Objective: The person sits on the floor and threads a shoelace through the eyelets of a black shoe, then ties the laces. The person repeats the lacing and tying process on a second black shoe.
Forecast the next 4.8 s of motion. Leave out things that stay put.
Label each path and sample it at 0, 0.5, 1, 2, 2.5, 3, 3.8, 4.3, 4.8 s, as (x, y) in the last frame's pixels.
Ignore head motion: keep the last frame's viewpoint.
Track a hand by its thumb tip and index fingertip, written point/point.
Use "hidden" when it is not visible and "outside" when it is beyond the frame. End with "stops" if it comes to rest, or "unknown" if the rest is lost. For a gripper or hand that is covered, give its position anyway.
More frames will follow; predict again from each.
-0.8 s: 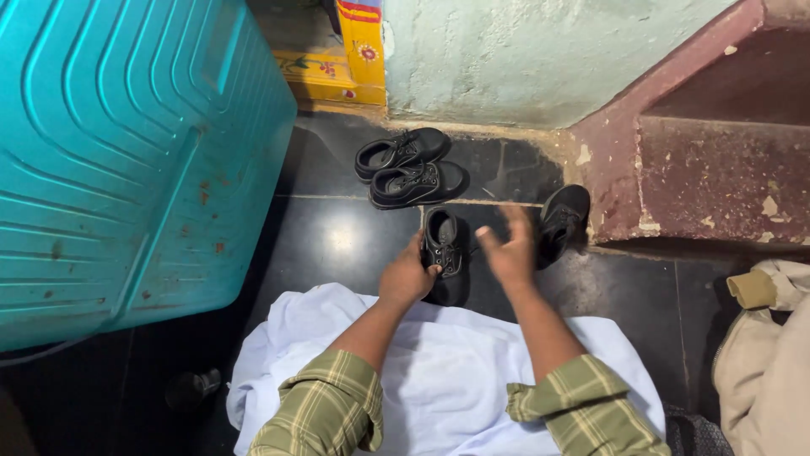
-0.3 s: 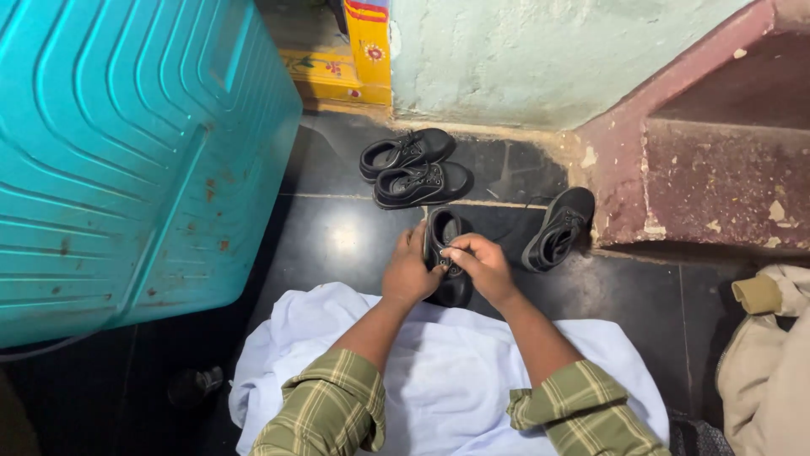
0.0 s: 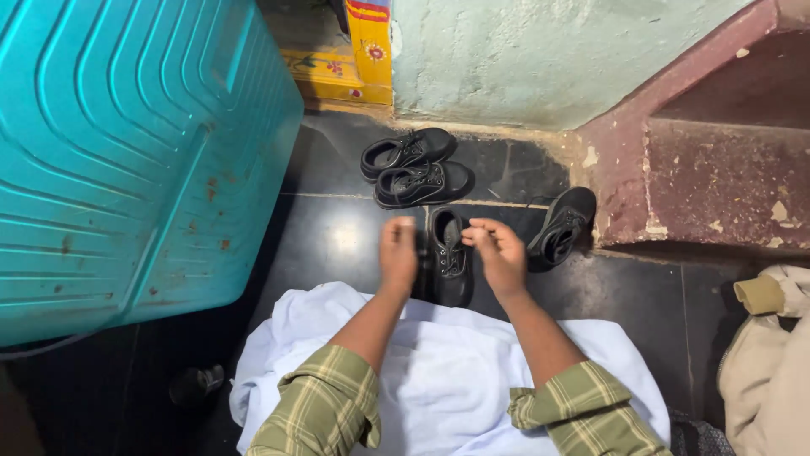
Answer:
left hand: (411, 222)/(408, 217) (445, 269)/(443, 234) (441, 269)/(439, 249) (438, 258)/(430, 251) (426, 253)/(419, 255) (433, 247)/(424, 247) (450, 244)/(452, 247) (450, 252)/(449, 254) (446, 252)/(448, 246)
right hand: (478, 232)/(469, 222) (455, 267)/(454, 240) (457, 260)/(453, 253) (466, 257)/(464, 244) (487, 243)/(479, 249) (482, 245)/(478, 247) (445, 272)/(450, 270) (455, 243)/(453, 245) (458, 243)/(457, 248)

